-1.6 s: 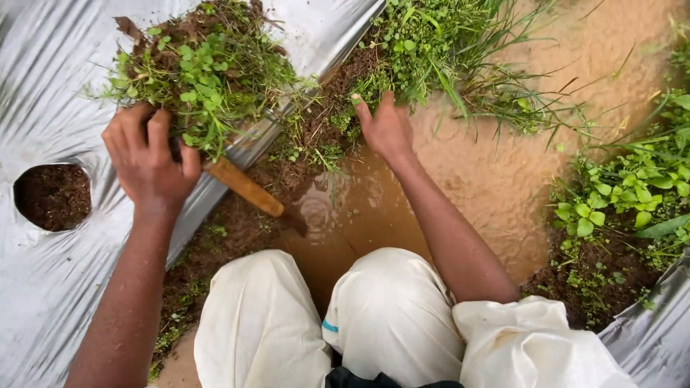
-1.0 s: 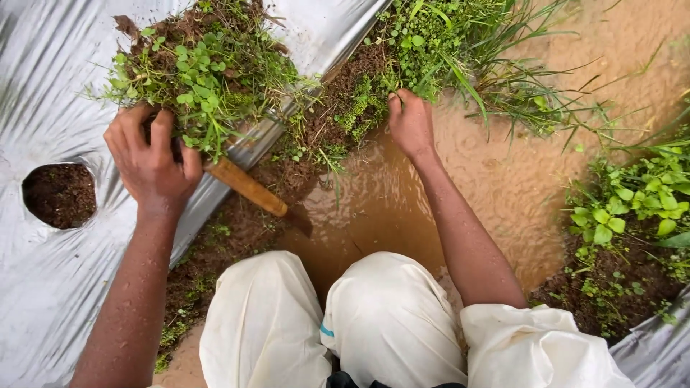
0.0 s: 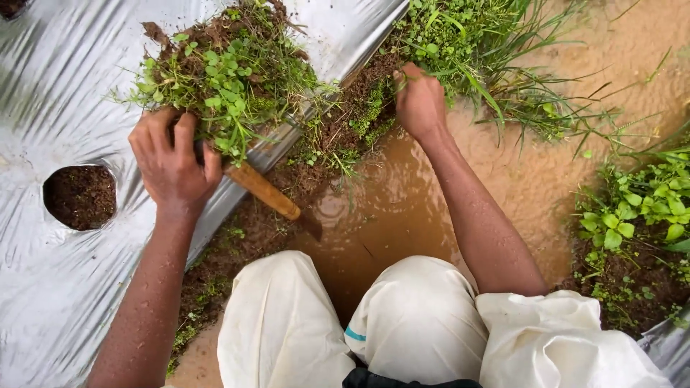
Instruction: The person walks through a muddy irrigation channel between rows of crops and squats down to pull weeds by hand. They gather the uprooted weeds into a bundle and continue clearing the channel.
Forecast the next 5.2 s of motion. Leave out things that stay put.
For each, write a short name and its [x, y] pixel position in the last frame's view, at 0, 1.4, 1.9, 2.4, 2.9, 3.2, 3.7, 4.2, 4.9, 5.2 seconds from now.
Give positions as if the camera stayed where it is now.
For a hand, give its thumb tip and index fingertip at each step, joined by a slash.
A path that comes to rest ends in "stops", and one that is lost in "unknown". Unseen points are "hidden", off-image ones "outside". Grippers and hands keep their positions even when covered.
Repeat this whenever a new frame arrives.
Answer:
small weed tuft: hidden [346, 166] [341, 162] [369, 176] [423, 166] [414, 157] [261, 91] hidden hidden hidden
right hand: [402, 75]/[398, 87] [342, 160]/[350, 160] [340, 158]/[350, 175] [365, 156]/[391, 175] [420, 175]/[430, 192] [417, 143]/[430, 165] [245, 41]/[239, 36] [375, 58]/[372, 43] [380, 156]/[406, 120] [405, 159]/[405, 124]

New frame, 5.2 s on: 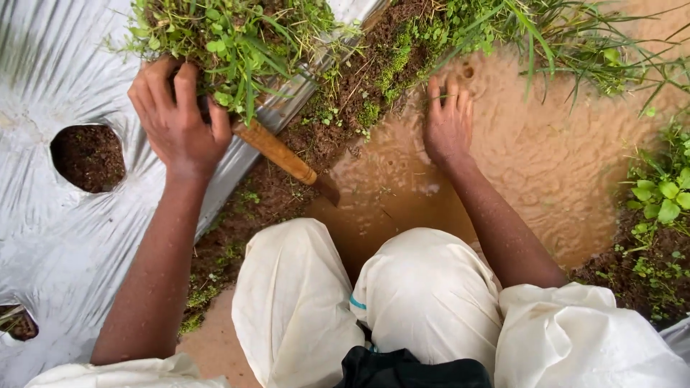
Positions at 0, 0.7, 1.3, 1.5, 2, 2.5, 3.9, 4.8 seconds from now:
small muddy weed sprig: hidden hidden [438, 96] [465, 102] [479, 99] [451, 94] hidden hidden
left hand: [210, 94]/[190, 76] [211, 92]/[192, 75] [209, 91]/[192, 74] [210, 90]/[193, 73] [212, 89]/[189, 60] [207, 90]/[189, 61] [217, 93]/[193, 65] [205, 91]/[188, 71]
right hand: [433, 113]/[436, 72] [434, 90]/[440, 73] [444, 90]/[436, 95] [469, 99]/[460, 100] [449, 103]/[463, 134] [430, 106]/[435, 103] [254, 10]/outside [420, 37]/[436, 31]

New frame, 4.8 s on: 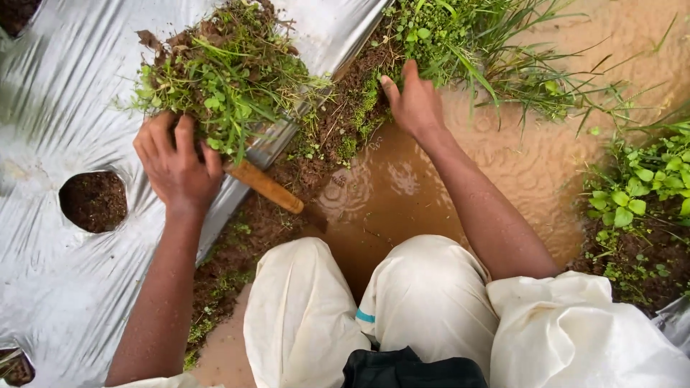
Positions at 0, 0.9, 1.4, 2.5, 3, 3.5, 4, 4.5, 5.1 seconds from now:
small tuft of grassy weeds: hidden hidden hidden [399, 50] [411, 70] [398, 56] [422, 78] [209, 65] hidden
right hand: [385, 83]/[398, 77] [381, 122]/[376, 135] [372, 99]/[369, 107] [399, 55]/[407, 47] [422, 73]/[415, 84] [392, 61]/[391, 60] [424, 80]/[431, 95] [222, 82]/[241, 91] [255, 59]/[255, 36]

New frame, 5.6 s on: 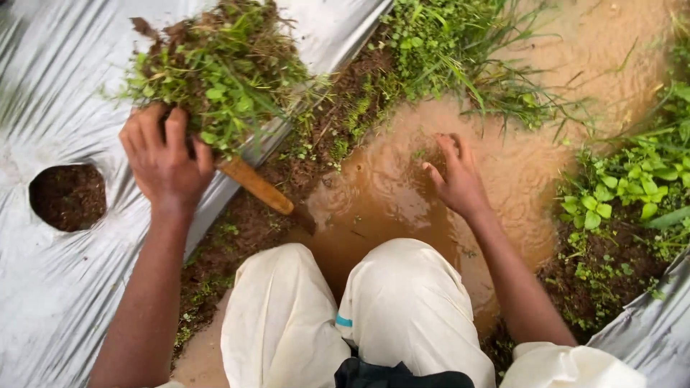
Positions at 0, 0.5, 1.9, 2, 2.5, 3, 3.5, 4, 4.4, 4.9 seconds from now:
left hand: [192, 130]/[179, 116] [199, 135]/[184, 119] [216, 137]/[191, 115] [221, 143]/[191, 115] [211, 132]/[188, 114] [202, 130]/[182, 115] [191, 134]/[175, 115] [193, 129]/[174, 112] [183, 126]/[132, 89] [182, 103]/[111, 61]
right hand: [425, 166]/[436, 138] [446, 136]/[498, 117] [462, 194]/[458, 173] [468, 172]/[470, 155] [424, 106]/[446, 73] [414, 109]/[438, 72] [446, 104]/[443, 82] [374, 132]/[358, 107] [263, 26]/outside [216, 46]/outside

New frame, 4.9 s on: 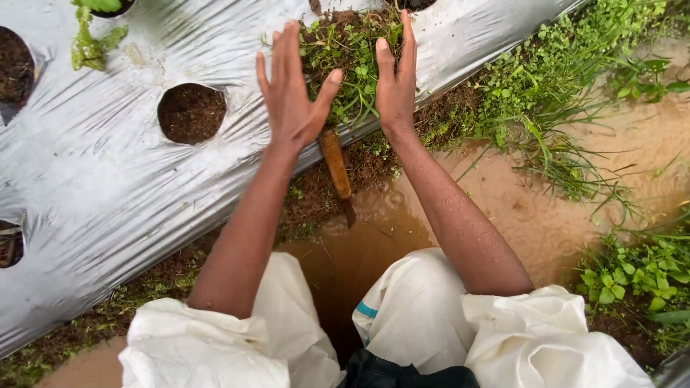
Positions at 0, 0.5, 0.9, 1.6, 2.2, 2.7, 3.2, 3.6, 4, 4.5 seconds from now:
bundle of uprooted weeds: [345, 63] [377, 49] [388, 56] [254, 134] outside hidden hidden hidden hidden hidden
left hand: [340, 74]/[294, 24] [395, 60]/[345, 29] [412, 75]/[351, 55] [229, 156]/[197, 153] unknown
right hand: [383, 42]/[406, 11] [407, 46]/[418, 28] [417, 57]/[415, 48] [264, 141]/[273, 113] outside unknown

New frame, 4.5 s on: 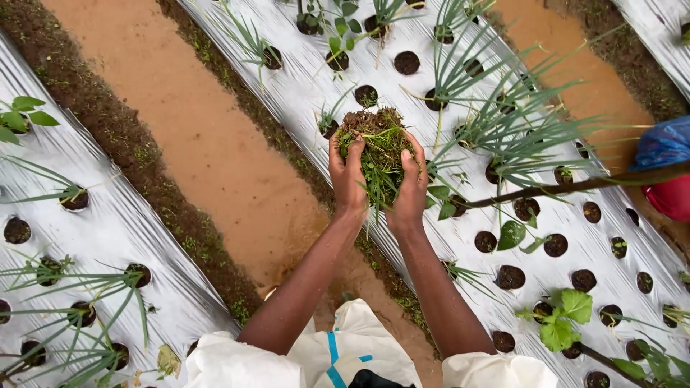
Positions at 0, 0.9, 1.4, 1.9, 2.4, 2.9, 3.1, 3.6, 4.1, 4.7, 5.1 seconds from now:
bundle of uprooted weeds: [376, 151] outside outside outside outside outside outside outside outside outside outside
left hand: [360, 147]/[334, 138] outside outside outside outside outside outside outside outside outside outside
right hand: [412, 157]/[412, 138] outside outside outside outside outside outside outside outside outside outside

